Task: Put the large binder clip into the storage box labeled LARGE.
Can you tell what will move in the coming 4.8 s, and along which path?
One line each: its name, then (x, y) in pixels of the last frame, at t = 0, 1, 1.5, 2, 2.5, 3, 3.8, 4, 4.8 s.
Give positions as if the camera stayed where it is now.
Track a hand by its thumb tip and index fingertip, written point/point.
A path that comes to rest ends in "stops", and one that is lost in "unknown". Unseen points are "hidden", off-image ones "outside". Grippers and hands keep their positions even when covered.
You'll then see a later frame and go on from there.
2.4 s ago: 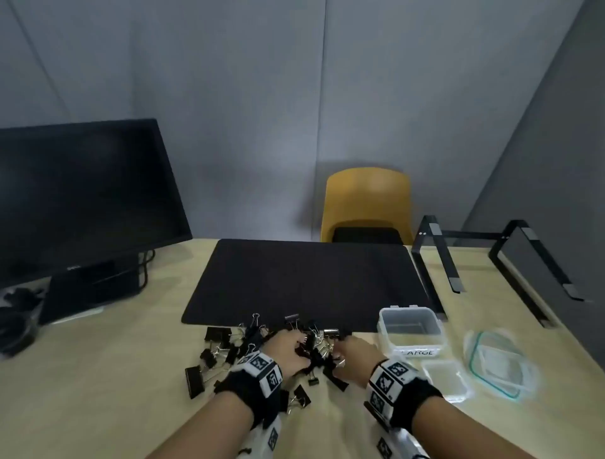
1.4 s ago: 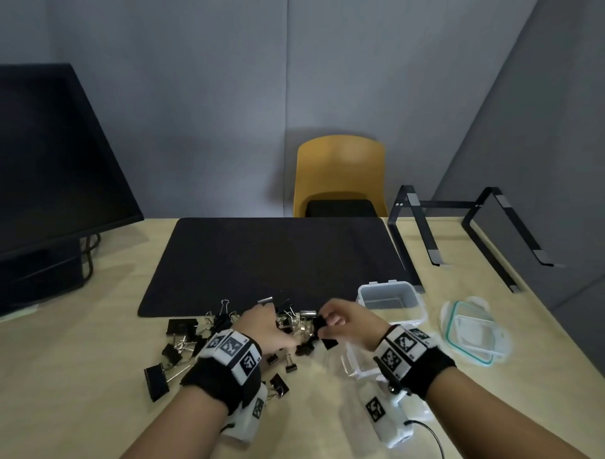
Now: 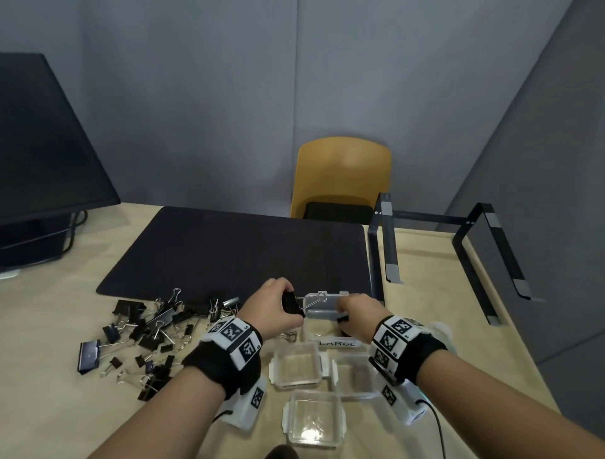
large black binder clip: (342, 318) (333, 338) stops
large black binder clip: (292, 303) (303, 316) (301, 323) stops
large black binder clip: hidden hidden hidden (257, 324) (257, 324) (247, 320) (253, 296) (269, 288) (343, 320)
large black binder clip: hidden hidden hidden hidden hidden (201, 312) (199, 295) (199, 288) (255, 287)
left hand: (301, 316)/(296, 291) (311, 318)/(314, 290) (315, 325)/(303, 325) (260, 303)/(270, 296) (211, 314)/(221, 294) (197, 312)/(205, 298) (199, 299)/(204, 294) (202, 291)/(207, 290) (256, 289)/(261, 278)
right hand: (344, 318)/(339, 311) (355, 321)/(342, 305) (353, 324)/(339, 307) (342, 321)/(337, 307) (264, 318)/(263, 306) (247, 331)/(254, 310) (238, 299)/(251, 287) (258, 288)/(269, 281) (341, 311)/(352, 312)

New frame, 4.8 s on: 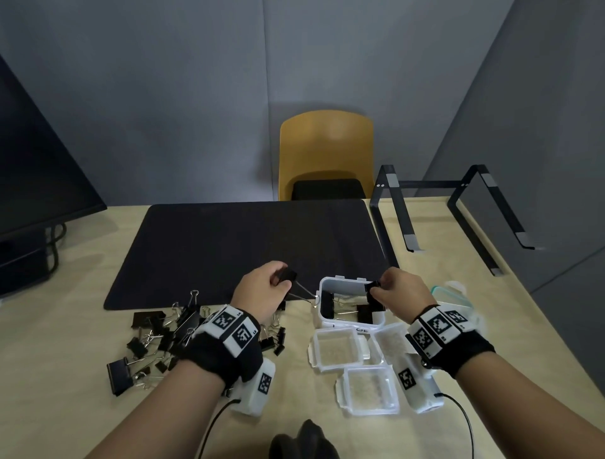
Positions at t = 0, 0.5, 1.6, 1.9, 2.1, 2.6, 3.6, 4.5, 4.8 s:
large black binder clip: (374, 294) (366, 299) (366, 303) (366, 303) stops
large black binder clip: (286, 277) (301, 283) (338, 298) (333, 305) stops
large black binder clip: hidden hidden hidden hidden hidden hidden hidden (199, 332) (211, 331)
left hand: (288, 278)/(289, 266) (304, 283)/(305, 271) (334, 296)/(330, 302) (333, 300)/(336, 290) (334, 307)/(335, 294) (285, 298)/(287, 283) (196, 327)/(196, 312) (152, 322)/(155, 302) (161, 326)/(160, 314)
right hand: (372, 286)/(381, 285) (364, 292)/(372, 289) (376, 299)/(368, 286) (366, 302)/(365, 285) (365, 309)/(365, 287) (339, 298)/(336, 280) (249, 316)/(247, 300) (211, 334)/(193, 315) (221, 329)/(214, 320)

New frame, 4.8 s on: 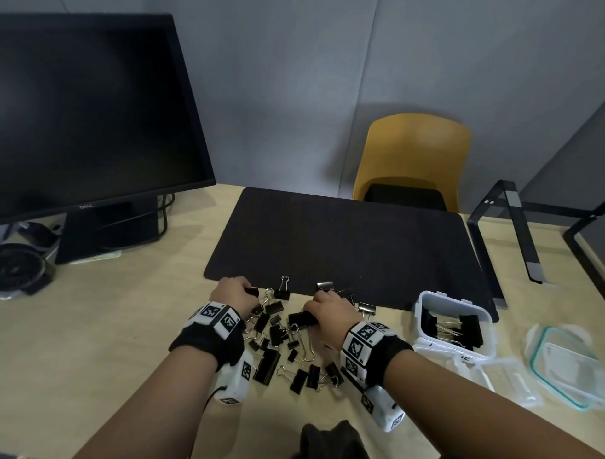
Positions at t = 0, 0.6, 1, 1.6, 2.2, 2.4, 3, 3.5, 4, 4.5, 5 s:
large black binder clip: (302, 320) (330, 293) (363, 289) (458, 299) (493, 329) (489, 334) (481, 330) stops
large black binder clip: (251, 293) (255, 292) (270, 279) (334, 289) (404, 303) (417, 304) (427, 302) (446, 307) (437, 312) (442, 318) (444, 320)
left hand: (254, 304)/(252, 292) (258, 296)/(259, 284) (268, 279)/(274, 267) (340, 287)/(341, 277) (409, 302)/(410, 292) (421, 301)/(420, 288) (429, 302)/(424, 285) (444, 305)/(438, 292) (440, 309)/(438, 295) (452, 331)/(440, 300) (444, 318)/(436, 305)
right hand: (313, 321)/(304, 309) (340, 303)/(340, 291) (365, 302)/(374, 290) (447, 304)/(470, 305) (479, 328)/(506, 335) (473, 338)/(494, 340) (477, 338)/(478, 311) (478, 343)/(478, 311) stops

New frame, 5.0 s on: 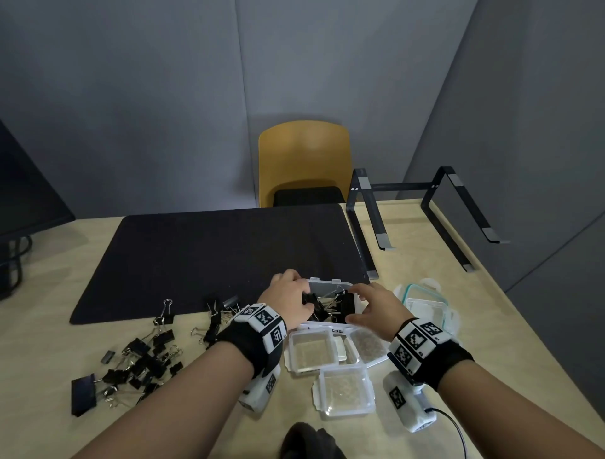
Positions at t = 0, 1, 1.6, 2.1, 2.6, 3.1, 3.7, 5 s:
large black binder clip: (311, 302) (303, 301) (303, 303) (305, 304) (304, 305) (300, 305) stops
large black binder clip: (83, 395) (83, 395) (83, 395) (83, 395) (83, 395) (83, 395) hidden (82, 355)
large black binder clip: (148, 392) (148, 392) (148, 392) (148, 392) (148, 392) (148, 392) (148, 392) (178, 387)
left hand: (314, 300)/(310, 290) (312, 303)/(310, 287) (303, 303)/(305, 289) (305, 305)/(307, 287) (304, 303)/(306, 285) (245, 327)/(248, 317) (119, 372)/(135, 351) (105, 370)/(103, 355)
right hand: (345, 316)/(347, 285) (346, 316)/(345, 287) (345, 313)/(344, 288) (341, 314)/(339, 294) (342, 308)/(340, 288) (283, 316)/(284, 305) (196, 383)/(193, 370) (160, 382)/(178, 355)

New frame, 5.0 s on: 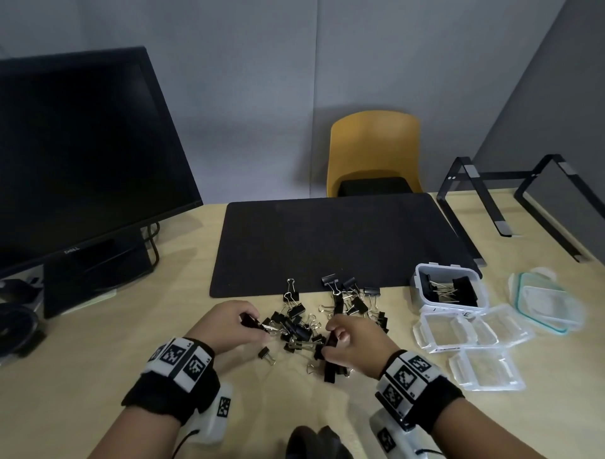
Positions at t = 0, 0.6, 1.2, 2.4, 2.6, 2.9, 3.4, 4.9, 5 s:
large black binder clip: (251, 322) (328, 288) (386, 283) (395, 285) (400, 282) (400, 274) (416, 265) (431, 284) (431, 284)
large black binder clip: (330, 355) (401, 295) (467, 287) (434, 288) (436, 289) (432, 288) (464, 291) (464, 287) (462, 284)
left hand: (271, 336)/(263, 324) (345, 298)/(334, 281) (403, 291)/(392, 276) (412, 294)/(400, 278) (417, 291)/(404, 274) (418, 283)/(406, 265) (430, 277)/(418, 245) (444, 291)/(431, 279) (443, 290)/(433, 277)
right hand: (322, 349)/(324, 327) (399, 298)/(403, 287) (459, 290)/(467, 287) (446, 293)/(434, 282) (454, 289)/(437, 283) (453, 292)/(443, 299) (472, 274)/(454, 273) (469, 286)/(453, 277) (469, 290)/(452, 283)

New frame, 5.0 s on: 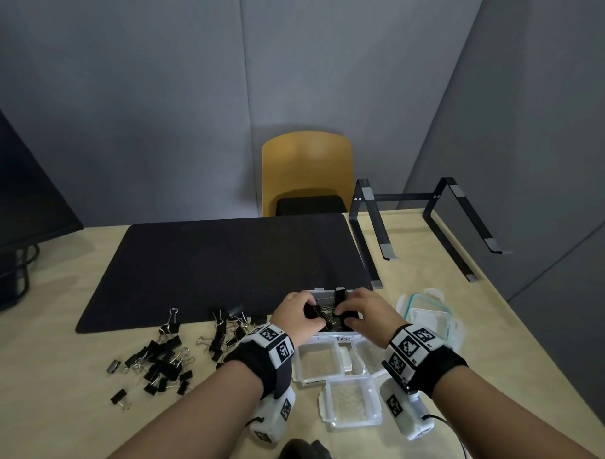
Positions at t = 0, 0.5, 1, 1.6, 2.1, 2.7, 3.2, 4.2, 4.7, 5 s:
large black binder clip: (344, 309) (341, 308) (341, 311) (339, 304) (337, 311) (332, 323) (330, 321) (328, 325) stops
right hand: (346, 316)/(333, 309) (342, 314)/(337, 293) (344, 318)/(332, 298) (346, 308)/(337, 305) (339, 315)/(335, 307) (338, 321)/(331, 320) (341, 320)/(340, 323) (342, 324)/(339, 331) (339, 325)/(330, 323) (339, 325)/(325, 317)

